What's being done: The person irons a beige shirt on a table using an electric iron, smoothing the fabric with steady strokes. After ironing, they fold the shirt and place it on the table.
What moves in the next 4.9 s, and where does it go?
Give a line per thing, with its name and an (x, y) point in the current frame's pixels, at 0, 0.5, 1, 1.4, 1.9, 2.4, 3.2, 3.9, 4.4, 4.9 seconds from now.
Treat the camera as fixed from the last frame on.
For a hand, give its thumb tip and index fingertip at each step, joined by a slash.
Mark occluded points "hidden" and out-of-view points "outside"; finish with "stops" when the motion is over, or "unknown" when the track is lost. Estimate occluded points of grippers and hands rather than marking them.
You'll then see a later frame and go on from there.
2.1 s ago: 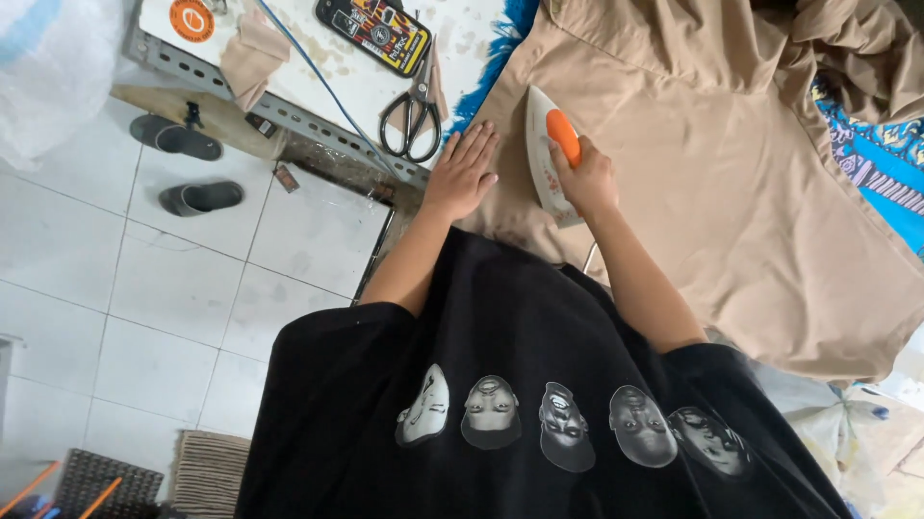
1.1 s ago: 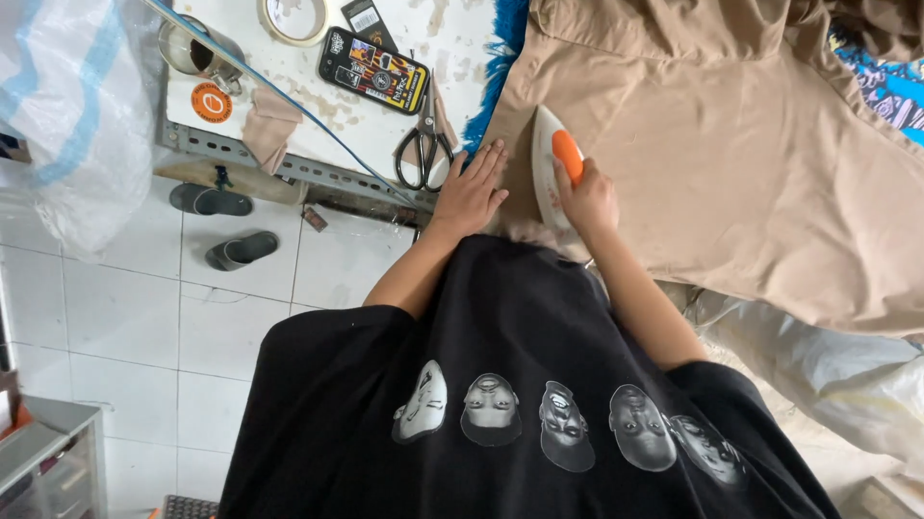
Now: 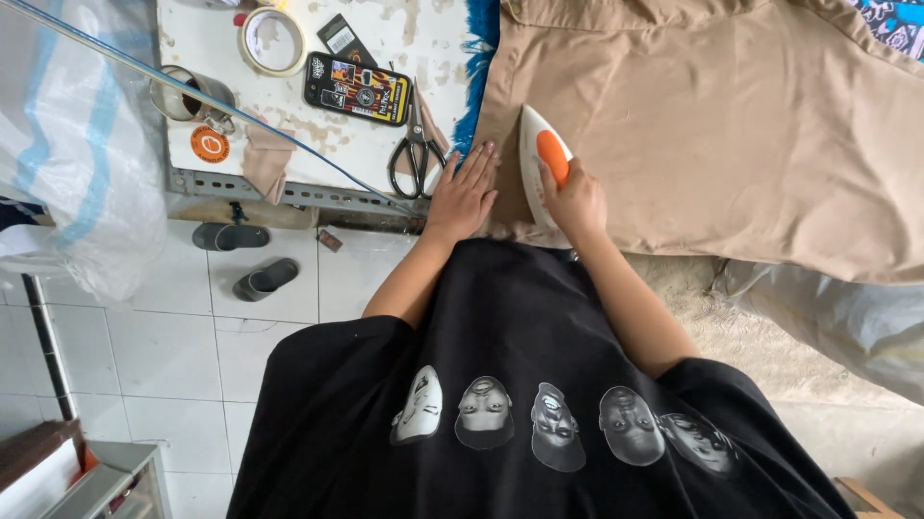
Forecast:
white and orange electric iron: (544, 164) (544, 161) (615, 149) (616, 127) (660, 237) (795, 336) (825, 334) outside outside outside
beige trousers: (686, 123) (686, 123) (686, 123) (686, 123) (686, 123) (686, 123) (690, 157) (720, 131) (747, 165) (728, 142)
left hand: (499, 190)/(499, 152) (500, 190)/(499, 151) (499, 192)/(501, 151) (538, 163)/(541, 124) (539, 169)/(544, 128) (587, 259)/(612, 225) (540, 242)/(548, 247) (618, 253)/(610, 238) (636, 267)/(620, 229) (592, 278)/(573, 243)
right hand: (537, 168)/(565, 179) (539, 167)/(563, 178) (621, 131)/(626, 153) (612, 106)/(628, 133) (662, 238)/(675, 251) (811, 313)/(808, 324) (833, 338)/(832, 346) outside outside outside/(914, 279)

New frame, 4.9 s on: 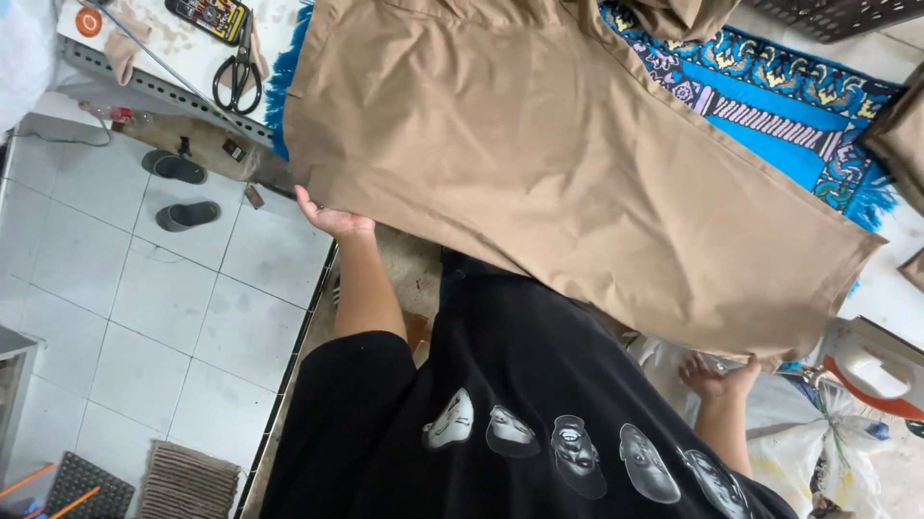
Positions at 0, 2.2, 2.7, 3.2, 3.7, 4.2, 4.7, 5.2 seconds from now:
beige trousers: (534, 151) (488, 165) (500, 182) (480, 165) (479, 148) (474, 142) (479, 143) (462, 132)
left hand: (301, 186)/(317, 164) (286, 214)/(266, 220) (391, 160)/(375, 130) (337, 148)/(319, 128) (300, 108)/(270, 106) (296, 87)/(279, 100) (326, 99)/(292, 84) (300, 86)/(303, 87)
right hand: (777, 351)/(726, 364) (678, 377)/(720, 412) (596, 268)/(641, 255) (666, 284)/(691, 273) (675, 248)/(692, 244) (654, 240)/(673, 241) (633, 242)/(647, 251) (638, 248)/(656, 245)

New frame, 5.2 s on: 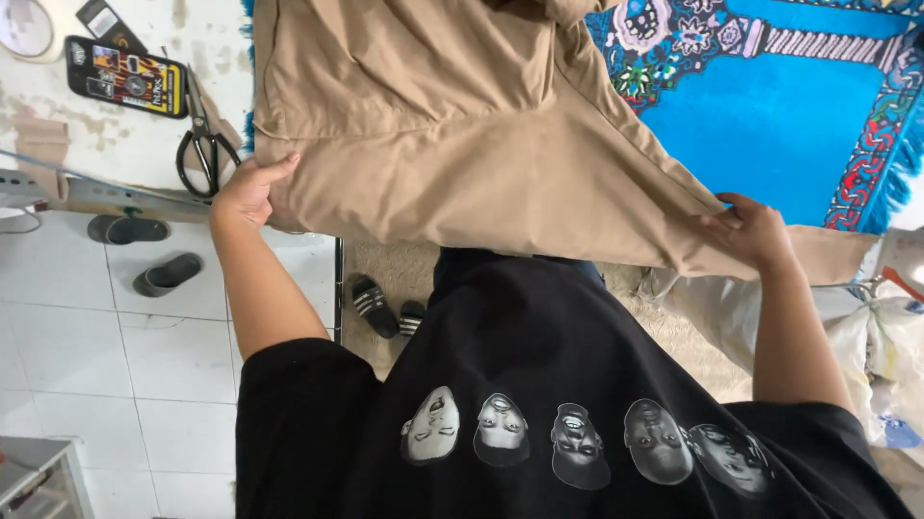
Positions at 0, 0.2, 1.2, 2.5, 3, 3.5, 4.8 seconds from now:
beige trousers: (491, 144) (480, 142) (463, 119) (505, 119) (547, 100) (561, 97) (556, 38)
left hand: (298, 154)/(297, 150) (293, 178)/(284, 168) (355, 140)/(306, 121) outside outside outside outside
right hand: (707, 217)/(718, 205) (725, 250)/(732, 266) (690, 209)/(717, 171) (731, 220)/(739, 227) (883, 209)/(872, 179) outside outside

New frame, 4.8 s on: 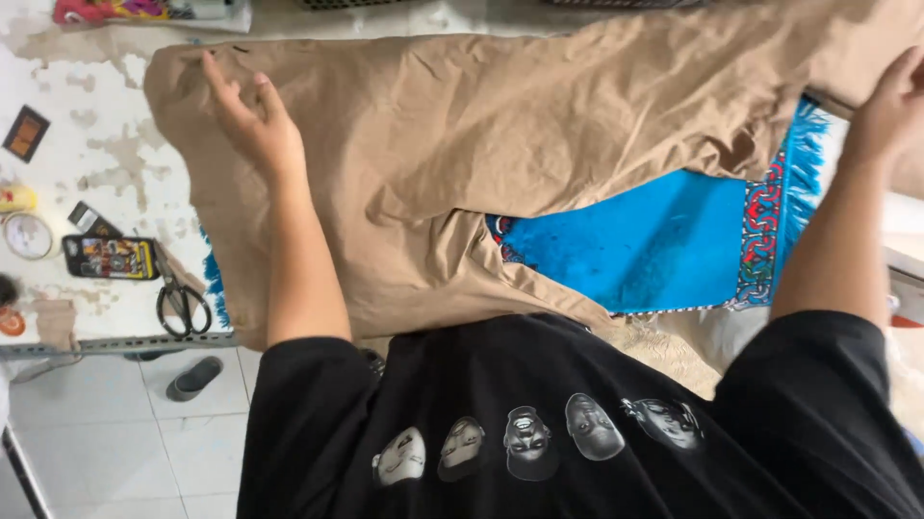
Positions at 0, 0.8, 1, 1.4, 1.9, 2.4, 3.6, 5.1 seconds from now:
beige trousers: (448, 159) (459, 182) (477, 196) (471, 194) (482, 190) (481, 191) (518, 164) (524, 185)
left hand: (256, 81)/(204, 57) (463, 281)/(462, 284) (462, 314)/(465, 316) (455, 332)/(469, 307) (486, 296)/(474, 266) (480, 277)/(461, 244) (441, 80)/(419, 43) (465, 237)/(425, 223)
right hand: (919, 45)/(897, 53) (814, 158)/(823, 160) (816, 186)/(843, 178) (781, 219)/(804, 208) (701, 197)/(737, 166) (820, 121)/(800, 132) (707, 80)/(725, 44) (714, 180)/(757, 161)

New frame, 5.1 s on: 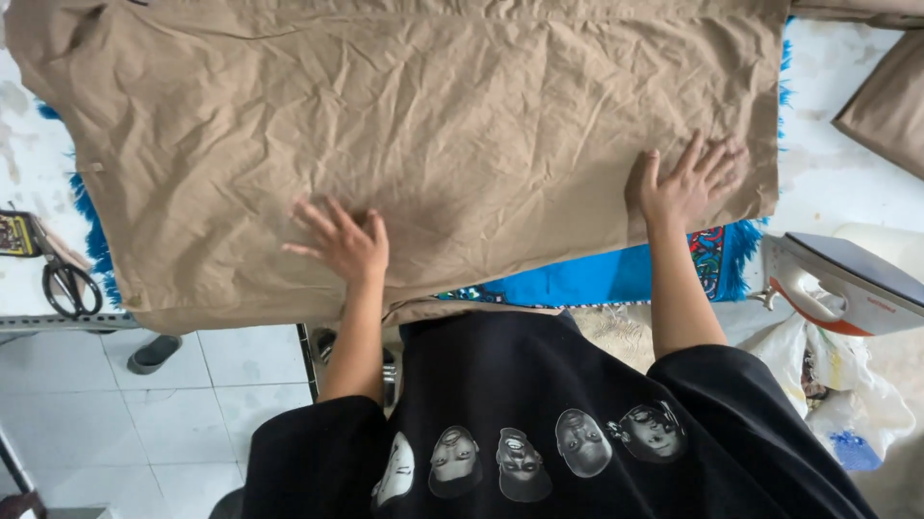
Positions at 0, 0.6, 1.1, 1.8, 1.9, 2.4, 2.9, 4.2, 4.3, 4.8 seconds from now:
beige trousers: (433, 151) (420, 157) (431, 172) (434, 181) (435, 183) (444, 197) (445, 183) (453, 144) (452, 143) (429, 149)
left hand: (371, 210)/(321, 192) (467, 175)/(451, 137) (458, 52)/(445, 9) (488, 137)/(460, 95) (517, 237)/(504, 193) (417, 316)/(381, 289) (357, 339)/(360, 330) (360, 320)/(333, 294) (345, 311)/(318, 289) (51, 97)/(42, 93)
right hand: (653, 149)/(703, 127) (704, 96)/(727, 58) (504, 67)/(500, 23) (592, 151)/(622, 105) (581, 190)/(603, 152) (627, 182)/(676, 150) (631, 180)/(691, 153) (579, 218)/(607, 178) (579, 218)/(608, 177) (418, 177)/(438, 138)

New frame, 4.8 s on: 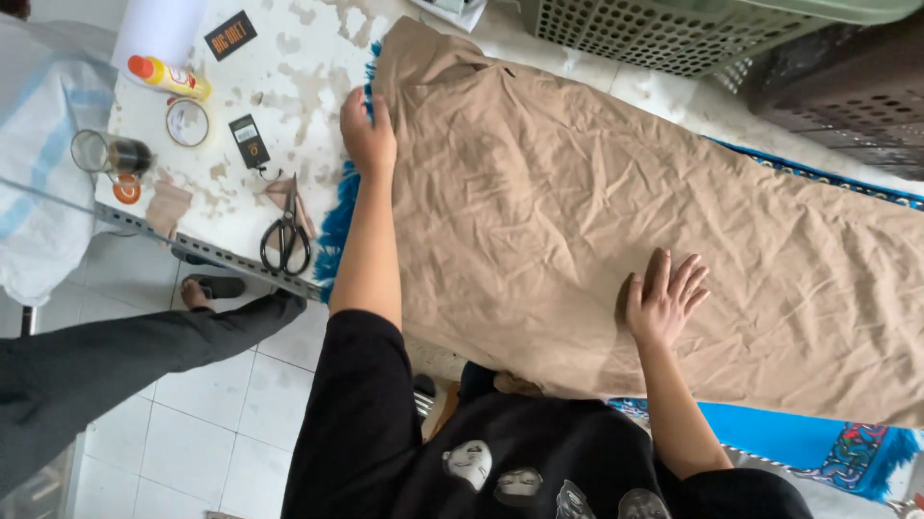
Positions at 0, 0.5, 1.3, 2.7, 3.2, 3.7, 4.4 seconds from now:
beige trousers: (606, 238) (594, 253) (597, 238) (589, 237) (590, 241) (603, 240) (603, 240)
left hand: (374, 95)/(359, 86) (347, 15)/(352, 1) (371, 64)/(370, 36) (361, 239)/(365, 223) (365, 241)/(355, 253) (393, 234)/(361, 211) (442, 168)/(425, 165)
right hand: (637, 277)/(669, 252) (628, 268)/(662, 244) (624, 269)/(658, 247) (445, 29)/(448, 12) (549, 200)/(571, 173) (683, 318)/(724, 307) (723, 291)/(765, 277)

